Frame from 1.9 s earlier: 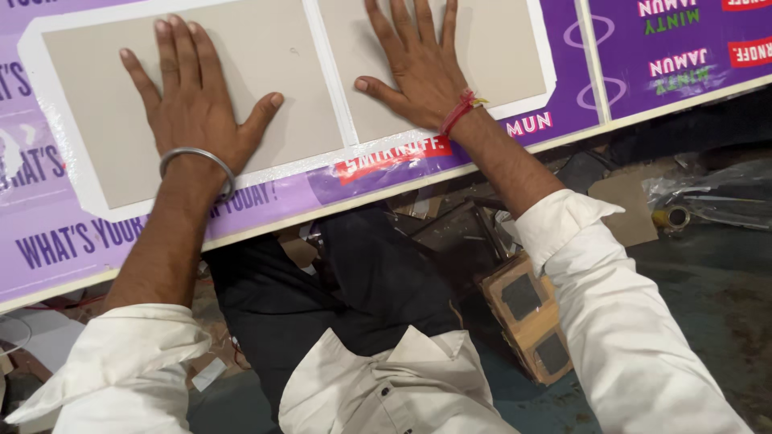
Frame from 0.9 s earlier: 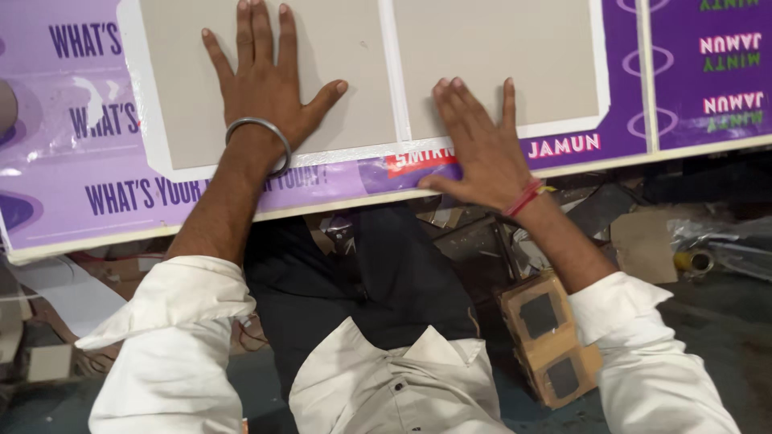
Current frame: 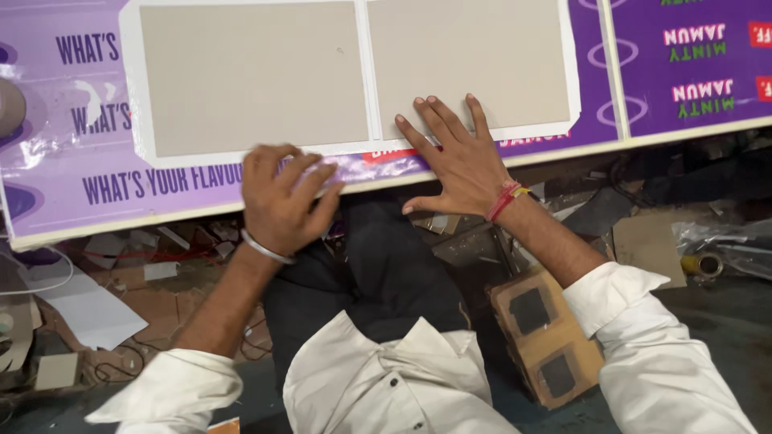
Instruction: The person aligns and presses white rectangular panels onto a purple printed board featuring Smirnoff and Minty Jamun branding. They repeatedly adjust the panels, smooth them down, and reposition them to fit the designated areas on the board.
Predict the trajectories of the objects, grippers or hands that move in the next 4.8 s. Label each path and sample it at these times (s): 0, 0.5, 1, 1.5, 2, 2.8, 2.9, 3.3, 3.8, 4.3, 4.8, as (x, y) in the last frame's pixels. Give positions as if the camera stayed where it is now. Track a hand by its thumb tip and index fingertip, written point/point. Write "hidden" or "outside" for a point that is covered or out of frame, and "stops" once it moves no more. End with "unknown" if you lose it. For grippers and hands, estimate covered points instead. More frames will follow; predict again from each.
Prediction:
white-bordered double grey cardboard panel: (367, 70) (380, 113) (375, 139) (378, 144) (380, 150) (393, 114) (393, 115) (380, 114) (363, 92) (365, 97) (367, 100)
left hand: (338, 180)/(328, 167) (378, 224)/(378, 212) (409, 202)/(411, 197) (415, 205)/(409, 196) (416, 207)/(415, 201) unknown
right hand: (401, 213)/(400, 119) (427, 210)/(404, 159) (419, 250)/(401, 188) (514, 153)/(581, 87) (571, 170)/(594, 140) (617, 96)/(634, 50) (613, 92)/(633, 41) (596, 72)/(594, 46) (486, 44)/(496, 24) (470, 58)/(489, 29) (465, 61)/(467, 15)

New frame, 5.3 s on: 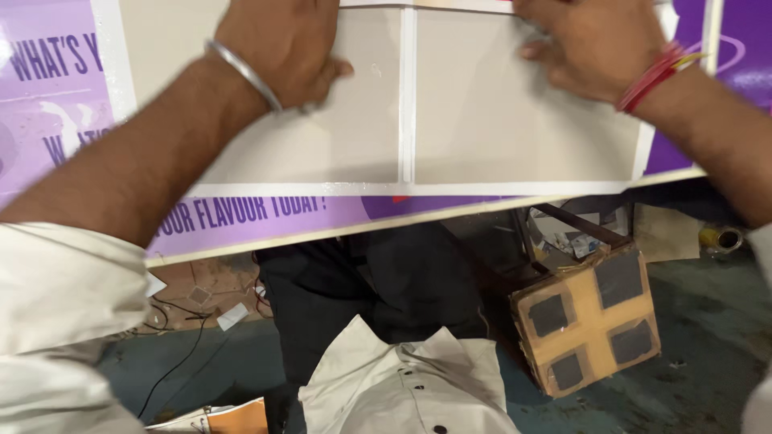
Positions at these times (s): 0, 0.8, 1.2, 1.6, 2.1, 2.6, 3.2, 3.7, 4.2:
left hand: (341, 69)/(313, 33) (364, 93)/(336, 3) (360, 98)/outside (369, 103)/outside (356, 66)/outside (380, 56)/(395, 16) (435, 97)/outside (440, 98)/(448, 23) (441, 101)/(458, 20)
right hand: (520, 59)/(521, 5) (504, 102)/(530, 11) (506, 116)/outside (506, 125)/(499, 17) (506, 125)/(497, 10) (506, 122)/(501, 20) (496, 127)/(488, 25) (492, 74)/(500, 3) (495, 72)/outside

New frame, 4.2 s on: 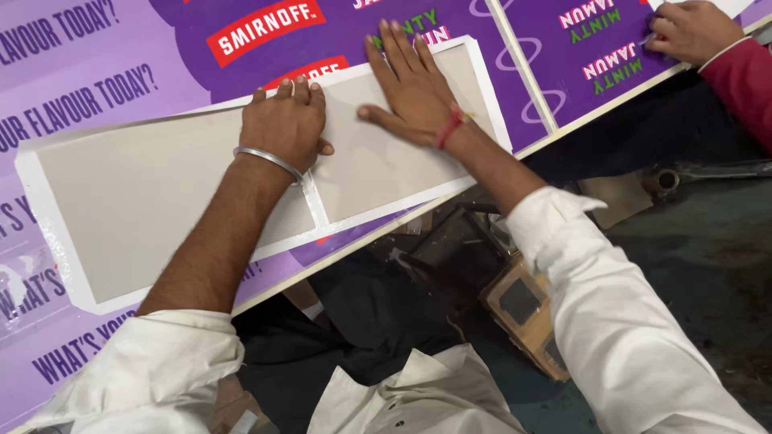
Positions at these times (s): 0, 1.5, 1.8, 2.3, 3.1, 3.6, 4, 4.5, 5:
left hand: (328, 151)/(311, 86) (325, 150)/(308, 90) (329, 149)/(312, 85) (308, 152)/(268, 67) (226, 174)/(202, 125) (162, 199)/(138, 136) (163, 201)/(137, 144) (214, 174)/(178, 108) (244, 180)/(193, 120)
right hand: (355, 113)/(371, 39) (392, 154)/(408, 89) (364, 85)/(384, 20) (300, 174)/(289, 82) (308, 177)/(264, 102) (303, 173)/(267, 111) (304, 172)/(264, 106) (307, 172)/(238, 107) (307, 172)/(234, 106)

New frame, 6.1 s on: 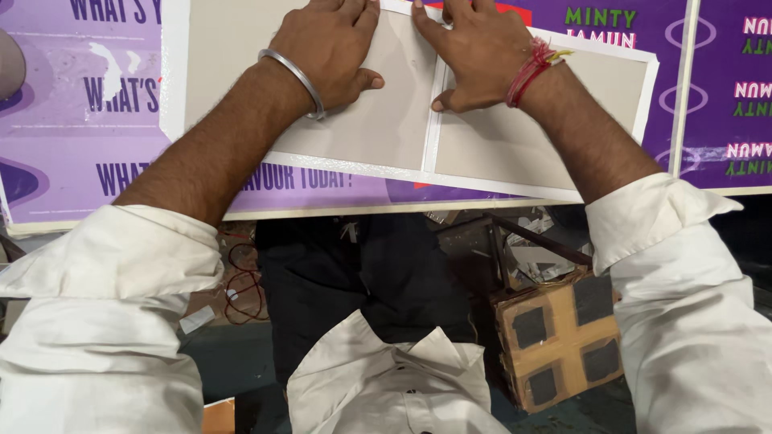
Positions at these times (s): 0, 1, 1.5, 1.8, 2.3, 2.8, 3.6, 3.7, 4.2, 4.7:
white-bordered double grey cardboard panel: (438, 96) (432, 89) (421, 98) (425, 99) (428, 99) (439, 106) (438, 111) (440, 110) (435, 108) (432, 105)
left hand: (379, 84)/(369, 1) (362, 57)/(344, 9) unknown
right hand: (442, 108)/(422, 5) (395, 96)/(415, 1) (389, 94)/(413, 7) (390, 97)/(414, 12) (393, 97)/(418, 6) (413, 100)/(428, 17) (432, 33)/outside (392, 69)/outside (372, 70)/outside (423, 43)/outside

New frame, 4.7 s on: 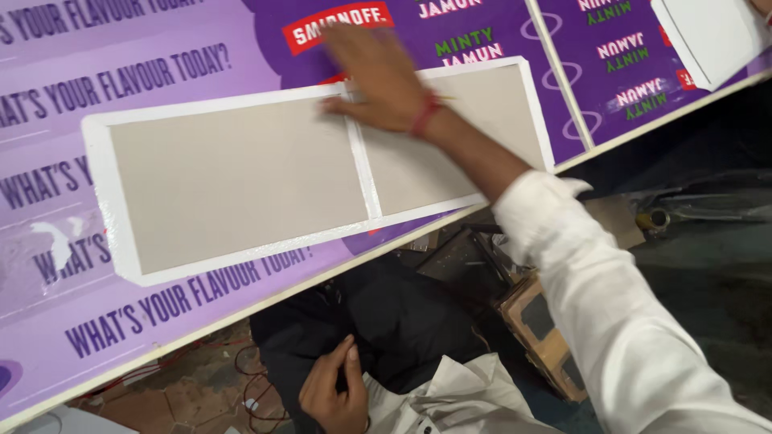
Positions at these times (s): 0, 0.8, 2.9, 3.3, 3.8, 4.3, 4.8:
white-bordered double grey cardboard panel: (359, 152) (351, 143) hidden (402, 83) (412, 121) (338, 146) (324, 128)
left hand: (349, 342)/(347, 334) (487, 168)/(461, 92) (274, 360)/(268, 353) (299, 341)/(302, 332) (308, 105)/(266, 24) (229, 121)/(210, 70) (210, 112)/(192, 64)
right hand: (329, 109)/(329, 34) (483, 85)/(518, 42) unknown

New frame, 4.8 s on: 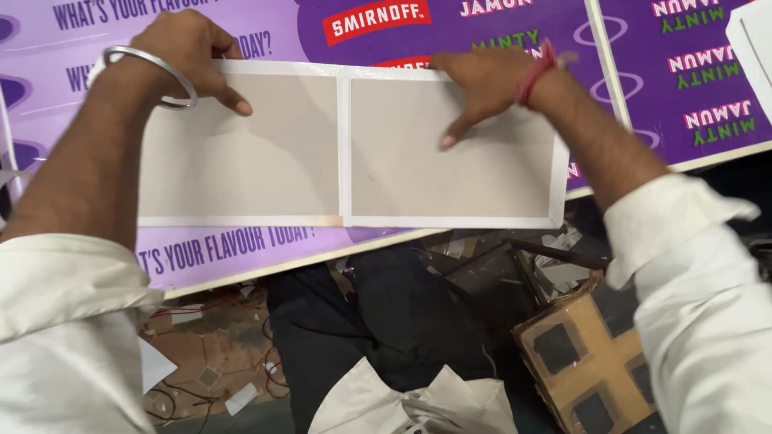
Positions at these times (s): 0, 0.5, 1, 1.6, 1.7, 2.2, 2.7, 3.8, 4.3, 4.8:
white-bordered double grey cardboard panel: (344, 147) (343, 138) (339, 132) (338, 134) (342, 131) (344, 134) (348, 140) (346, 139) (349, 140) (348, 147)
left hand: (240, 118)/(233, 71) (246, 120)/(230, 79) (273, 147)/(229, 82) (302, 136)/(292, 44) (305, 139)/(297, 58) (311, 140)/(304, 85) (313, 145)/(319, 84) (308, 141)/(310, 63) (335, 115)/(333, 81) (395, 150)/(391, 82)
right hand: (446, 141)/(433, 60) (451, 106)/(440, 51) (430, 132)/(440, 57) (427, 136)/(438, 66) (429, 136)/(439, 66) (431, 136)/(374, 52) (432, 142)/(371, 75) (428, 136)/(372, 77) (429, 118)/(386, 86) (437, 126)/(419, 49)

